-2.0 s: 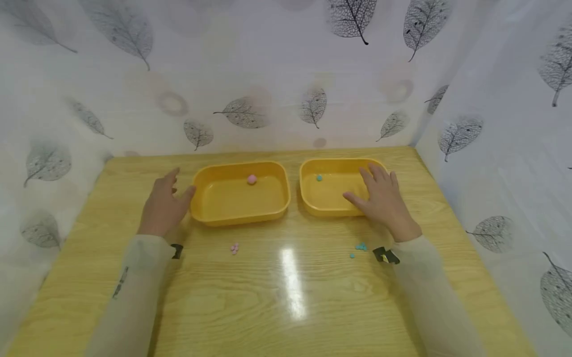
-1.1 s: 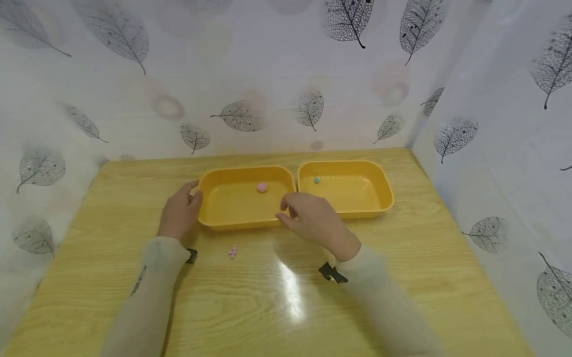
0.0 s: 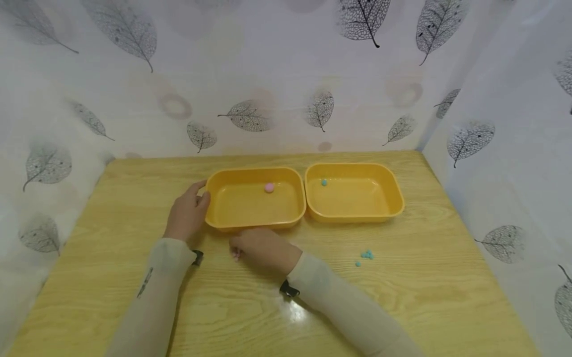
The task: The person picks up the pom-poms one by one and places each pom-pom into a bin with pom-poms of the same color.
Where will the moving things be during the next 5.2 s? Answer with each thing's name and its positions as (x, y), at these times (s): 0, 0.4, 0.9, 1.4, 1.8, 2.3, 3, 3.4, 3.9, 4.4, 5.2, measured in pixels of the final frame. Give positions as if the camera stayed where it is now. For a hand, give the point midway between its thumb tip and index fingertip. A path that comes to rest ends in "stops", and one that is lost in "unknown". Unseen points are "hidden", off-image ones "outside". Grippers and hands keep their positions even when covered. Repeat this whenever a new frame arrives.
small pink pom-pom: (237, 252) (238, 251) (251, 232) (277, 204) (276, 205) (275, 206) (274, 206) (276, 197) hidden hidden hidden
right hand: (236, 255) (237, 255) (252, 237) (279, 206) (278, 207) (277, 206) (276, 207) (278, 200) (265, 185) (256, 180) (259, 195)

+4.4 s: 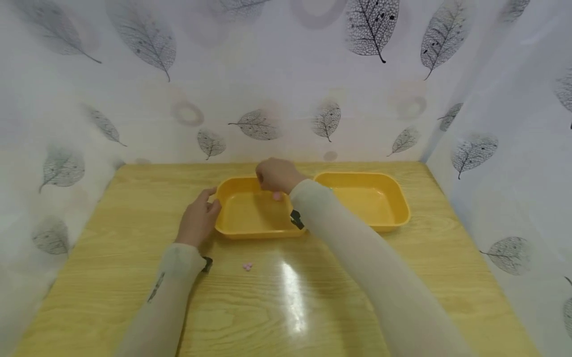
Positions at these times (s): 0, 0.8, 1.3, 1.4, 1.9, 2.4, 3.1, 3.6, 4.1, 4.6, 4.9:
right hand: (264, 187) (267, 202) (265, 201) (265, 202) (269, 197) (280, 215) (275, 232) (250, 263) (246, 267) (250, 266) (251, 265)

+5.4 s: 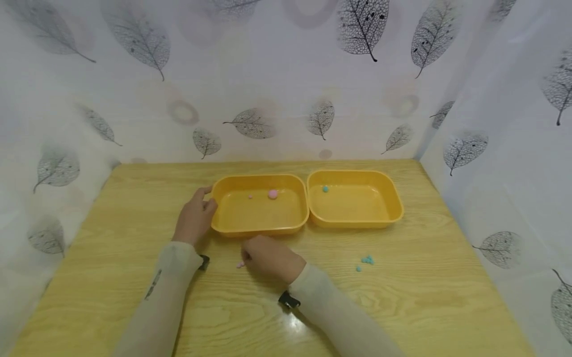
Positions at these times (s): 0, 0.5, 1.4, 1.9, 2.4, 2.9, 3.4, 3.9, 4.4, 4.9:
small pink pom-pom: (245, 264) (245, 263) (244, 262) (249, 256) (262, 215) (270, 197) (266, 183) hidden hidden hidden
right hand: (245, 262) (245, 263) (245, 262) (252, 260) (263, 217) (270, 199) (268, 187) (266, 185) (259, 193) (262, 196)

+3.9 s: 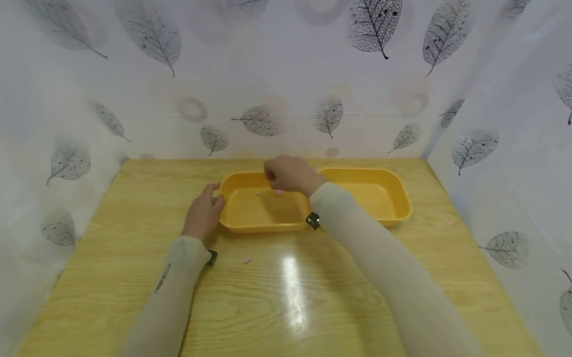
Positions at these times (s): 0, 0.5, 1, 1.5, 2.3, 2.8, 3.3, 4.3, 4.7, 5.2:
right hand: (274, 182) (267, 190) (270, 193) (273, 198) (279, 207) (288, 222) (286, 230) (248, 260) stops

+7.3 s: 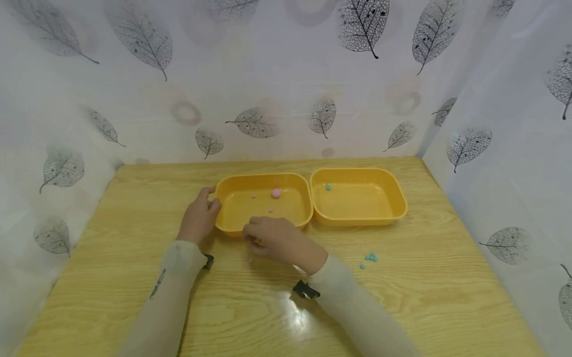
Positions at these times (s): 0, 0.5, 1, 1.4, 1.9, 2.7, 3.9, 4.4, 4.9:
small pink pom-pom: (246, 236) (246, 237) (246, 236) (248, 236) (254, 210) hidden (258, 221) stops
right hand: (250, 245) (251, 245) (252, 245) (252, 244) (255, 212) (255, 198) (261, 198) (276, 211) (281, 216)

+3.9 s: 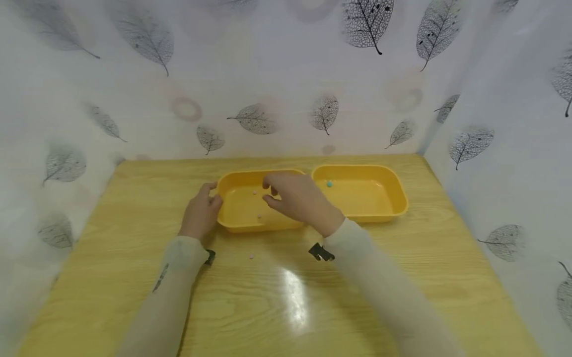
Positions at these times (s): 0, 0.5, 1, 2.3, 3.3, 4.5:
small pink pom-pom: (251, 257) (251, 257) (251, 257) (251, 257) hidden (283, 222)
right hand: (263, 195) (279, 208) (283, 213) (263, 247) (251, 258) (284, 225)

